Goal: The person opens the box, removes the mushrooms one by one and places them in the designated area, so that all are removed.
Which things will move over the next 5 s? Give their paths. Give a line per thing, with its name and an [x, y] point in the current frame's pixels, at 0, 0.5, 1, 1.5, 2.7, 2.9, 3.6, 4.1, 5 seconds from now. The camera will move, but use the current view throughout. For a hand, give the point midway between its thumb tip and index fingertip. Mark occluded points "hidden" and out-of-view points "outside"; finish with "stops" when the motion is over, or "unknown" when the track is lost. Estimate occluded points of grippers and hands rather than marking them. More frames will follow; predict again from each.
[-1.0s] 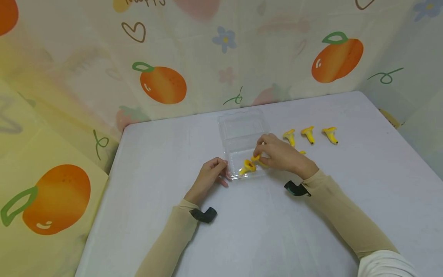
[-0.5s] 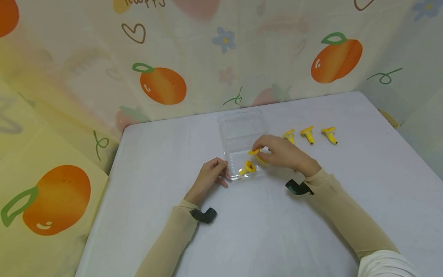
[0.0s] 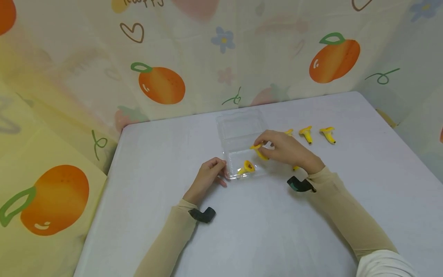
yellow toy mushroom: [260, 152] [267, 145] [272, 144] [284, 141] [310, 141] [313, 143] [317, 145] [319, 147] [317, 154]
right hand: [254, 148] [261, 142] [266, 141] [278, 137] [304, 138] [307, 138] [311, 140] [312, 143] [312, 150]

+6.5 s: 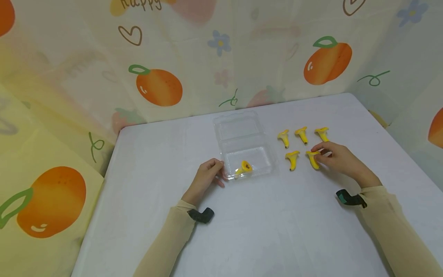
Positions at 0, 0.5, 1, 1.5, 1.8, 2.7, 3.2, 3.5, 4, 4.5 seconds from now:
right hand: [307, 154] [308, 154] [307, 149] [300, 138] [290, 135] [274, 128] [268, 128] [265, 128] [259, 129] [255, 132]

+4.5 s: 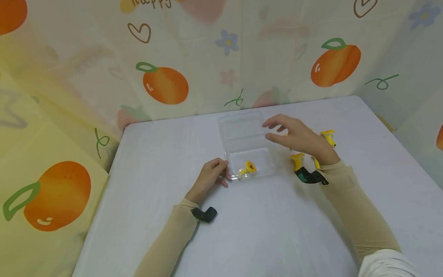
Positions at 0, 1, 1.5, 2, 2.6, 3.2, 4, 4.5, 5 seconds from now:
yellow toy mushroom with pale underside: [248, 168] [248, 168] [248, 168] [248, 168] [248, 168] [248, 169] [250, 167] [248, 162] [247, 159]
right hand: [261, 132] [250, 142] [245, 148] [240, 155] [236, 165] [240, 166] [244, 162] [244, 159] [242, 154]

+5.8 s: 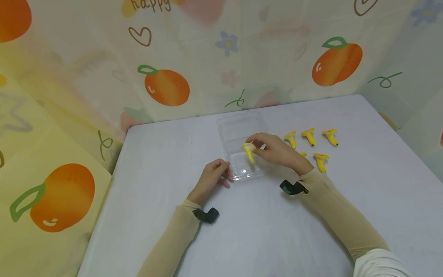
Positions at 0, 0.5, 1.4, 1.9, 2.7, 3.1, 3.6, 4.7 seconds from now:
yellow toy mushroom with pale underside: [249, 152] [254, 146] [265, 138] [276, 134] [291, 128] [296, 127] [311, 125] [333, 131]
right hand: [246, 146] [250, 141] [262, 133] [273, 130] [290, 125] [294, 123] [309, 121] [332, 126]

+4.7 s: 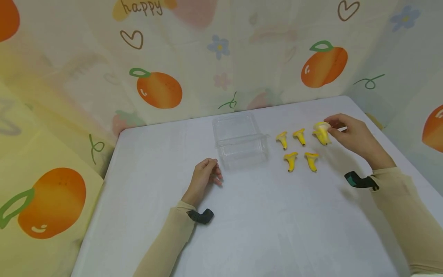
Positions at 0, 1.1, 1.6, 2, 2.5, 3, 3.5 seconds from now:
yellow toy mushroom with pale underside: [322, 131] [335, 140] [334, 147] [333, 151] [332, 154] [332, 155] [327, 159]
right hand: [321, 125] [333, 136] [331, 142] [330, 145] [330, 148] stops

